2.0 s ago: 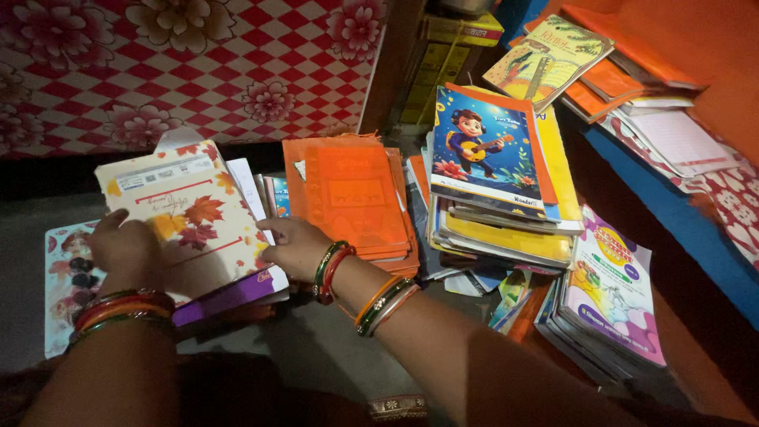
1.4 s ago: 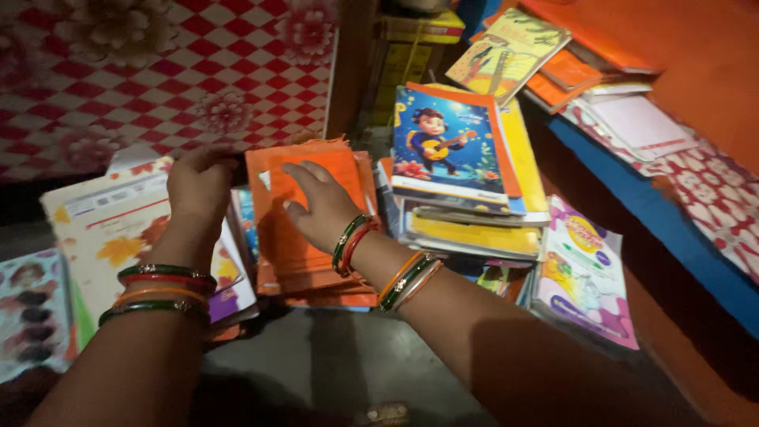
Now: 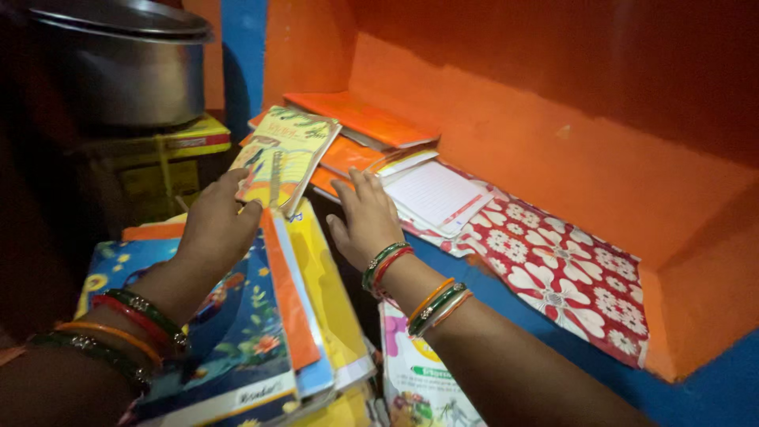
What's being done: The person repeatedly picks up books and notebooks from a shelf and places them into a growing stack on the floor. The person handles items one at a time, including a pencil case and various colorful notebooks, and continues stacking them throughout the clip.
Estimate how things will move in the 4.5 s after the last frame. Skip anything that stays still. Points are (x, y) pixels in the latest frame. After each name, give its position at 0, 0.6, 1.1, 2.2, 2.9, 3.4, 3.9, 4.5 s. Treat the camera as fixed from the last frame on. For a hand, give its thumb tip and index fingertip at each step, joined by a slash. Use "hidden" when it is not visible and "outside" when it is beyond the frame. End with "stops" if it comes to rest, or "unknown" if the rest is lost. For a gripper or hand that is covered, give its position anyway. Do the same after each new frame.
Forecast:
yellow illustrated Hindi book: (282, 157) (294, 154) (292, 156) (283, 165) (285, 158) (269, 196) (197, 272) outside
left hand: (257, 204)/(244, 173) (303, 189)/(284, 164) (302, 195)/(268, 162) (253, 182)/(244, 186) (237, 165)/(238, 159) (208, 224)/(205, 208) (118, 309)/(133, 295) outside
right hand: (331, 220)/(338, 179) (351, 222)/(352, 183) (327, 213)/(338, 183) (323, 205)/(325, 169) (339, 200)/(343, 175) (310, 189)/(300, 201) (265, 265)/(267, 217) outside/(48, 364)

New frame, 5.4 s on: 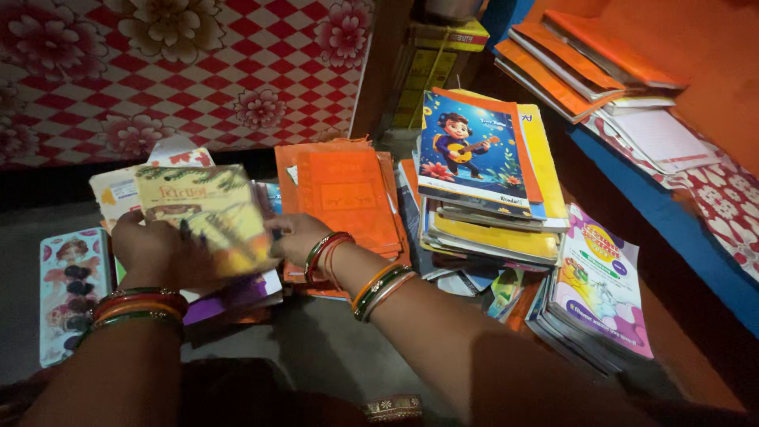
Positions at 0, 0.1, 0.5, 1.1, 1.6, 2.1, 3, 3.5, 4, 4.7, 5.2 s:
yellow illustrated Hindi book: (204, 223) (199, 231) (203, 232) (271, 198) stops
left hand: (158, 214)/(154, 212) (156, 232)/(147, 224) (186, 217)/(171, 198) (333, 148)/(335, 137) (486, 113)/(490, 104) (544, 120)/(543, 102) (585, 116)/(567, 88) (592, 95)/(564, 96) (596, 82)/(556, 70) (600, 71)/(587, 83) (603, 79)/(581, 90)
right hand: (271, 254)/(268, 225) (265, 262)/(259, 234) (286, 245)/(277, 224) (388, 191)/(385, 149) (549, 161)/(549, 114) (626, 155)/(641, 121) (617, 146)/(631, 120) (601, 143)/(608, 123) (599, 143)/(603, 122) (593, 134)/(600, 109) (593, 132)/(605, 111)

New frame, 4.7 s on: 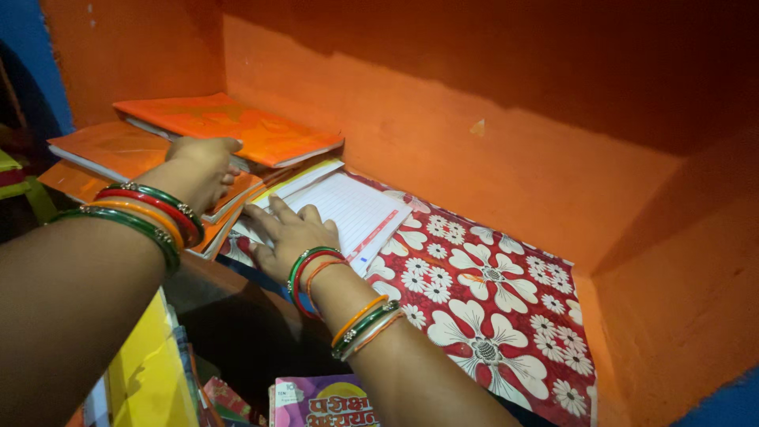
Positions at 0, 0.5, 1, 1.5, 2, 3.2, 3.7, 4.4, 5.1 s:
orange notebook with hands picture: (231, 128) (235, 128) (232, 130) (234, 133) (212, 145) hidden hidden hidden hidden
left hand: (238, 143)/(230, 163) (251, 151)/(238, 172) (255, 145)/(224, 173) (251, 153)/(233, 170) (169, 178)/(172, 173) unknown
right hand: (255, 252)/(248, 206) (250, 250)/(259, 205) (253, 249)/(258, 206) (264, 239)/(268, 209) (271, 202)/(286, 182) outside unknown

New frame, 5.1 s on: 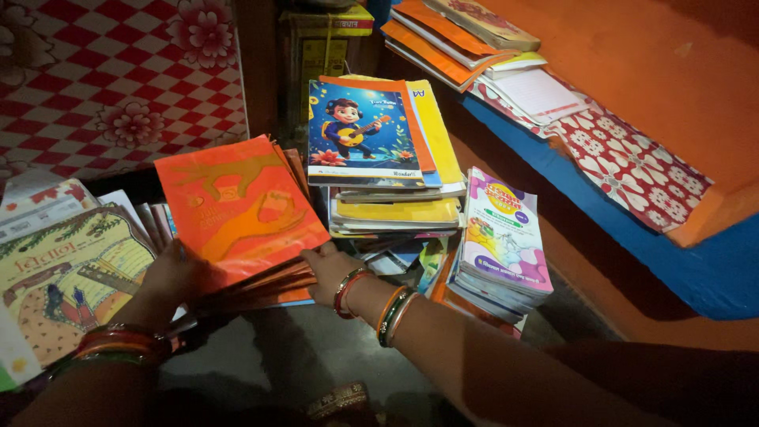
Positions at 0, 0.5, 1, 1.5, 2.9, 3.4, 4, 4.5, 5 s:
orange notebook with hands picture: (241, 211) (247, 202) (280, 234) stops
orange notebook with white label: (441, 30) (441, 30) (441, 30) (441, 30) (452, 43) (439, 47) (444, 52) stops
left hand: (202, 259)/(191, 247) (258, 209)/(234, 176) (347, 146)/(336, 109) (430, 93)/(423, 55) (474, 70)/(458, 61) (459, 56)/(434, 64) (437, 61)/(431, 56) (454, 57)/(445, 42) (457, 56)/(448, 36)
right hand: (312, 293)/(304, 250) (329, 259)/(313, 223) (427, 185)/(416, 145) (501, 122)/(497, 81) (483, 90)/(493, 73) (476, 93)/(485, 75) (489, 77)/(500, 68) (478, 88)/(501, 66) (496, 82)/(502, 67)

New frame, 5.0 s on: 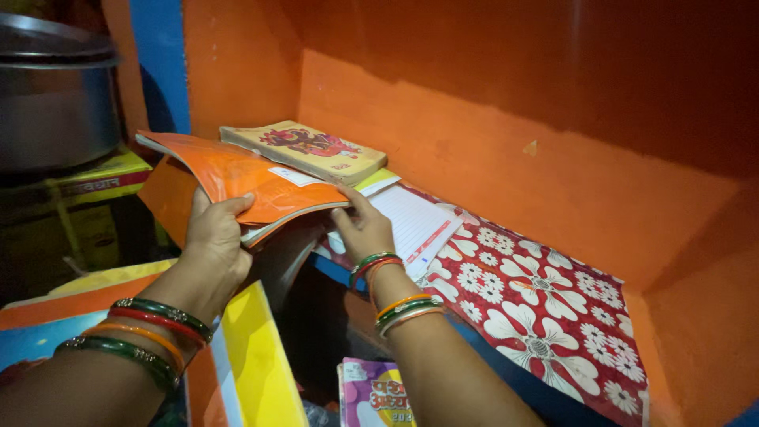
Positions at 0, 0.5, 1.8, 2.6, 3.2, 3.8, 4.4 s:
orange notebook with white label: (243, 184) (218, 205) hidden hidden hidden outside hidden
left hand: (249, 195)/(229, 165) (179, 242)/(167, 199) unknown
right hand: (335, 213)/(339, 187) (361, 216)/(339, 214) unknown

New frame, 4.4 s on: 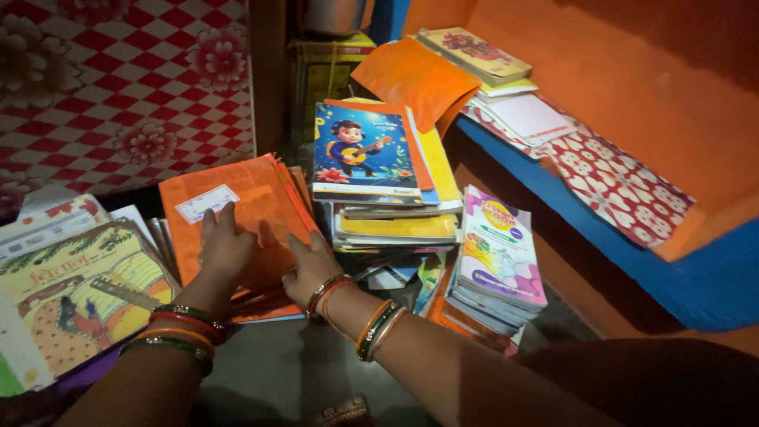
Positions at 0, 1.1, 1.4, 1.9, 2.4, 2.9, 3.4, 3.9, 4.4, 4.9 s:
orange notebook with white label: (237, 223) (268, 199) (268, 199) hidden hidden hidden hidden hidden hidden hidden
loose orange book cover: (415, 81) (415, 81) (415, 81) (415, 81) (433, 77) (427, 82) (425, 83) (421, 84) (416, 82) (425, 85)
left hand: (248, 237)/(228, 204) (411, 157)/(422, 135) (449, 129)/(456, 103) (464, 103)/(459, 73) (464, 114)/(453, 82) (465, 109)/(458, 84) (456, 98)/(459, 78) (465, 86)/(459, 84) (466, 86)/(457, 83) (470, 91)/(467, 88)
right hand: (286, 277)/(290, 233) (468, 168)/(468, 125) (490, 131)/(498, 93) (488, 107)/(507, 78) (478, 109)/(491, 84) (473, 109)/(483, 93) (478, 105)/(483, 94) (477, 103)/(482, 95) (476, 105)/(482, 91) (476, 110)/(479, 95)

